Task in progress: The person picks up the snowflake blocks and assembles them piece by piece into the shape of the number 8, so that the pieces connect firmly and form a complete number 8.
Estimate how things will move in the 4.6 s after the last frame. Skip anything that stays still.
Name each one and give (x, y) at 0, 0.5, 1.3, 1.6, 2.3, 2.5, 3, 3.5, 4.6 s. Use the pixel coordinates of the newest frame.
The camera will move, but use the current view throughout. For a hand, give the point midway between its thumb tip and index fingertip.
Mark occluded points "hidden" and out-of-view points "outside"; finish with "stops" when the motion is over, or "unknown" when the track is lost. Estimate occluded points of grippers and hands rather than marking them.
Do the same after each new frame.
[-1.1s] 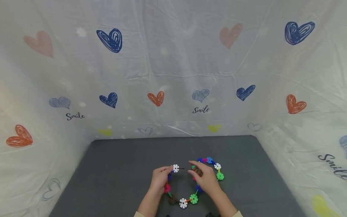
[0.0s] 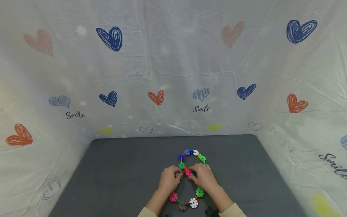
colorful snowflake block figure-8 assembly: (189, 174) (187, 174) (187, 170) (188, 170) (185, 176) (186, 172) (188, 166) (187, 160) (187, 176)
left hand: (182, 174) (181, 173) (179, 170) (178, 170) (179, 172) (178, 171) (177, 166) (179, 160) (175, 173)
right hand: (187, 175) (186, 174) (186, 170) (186, 170) (184, 176) (184, 173) (186, 167) (186, 161) (185, 175)

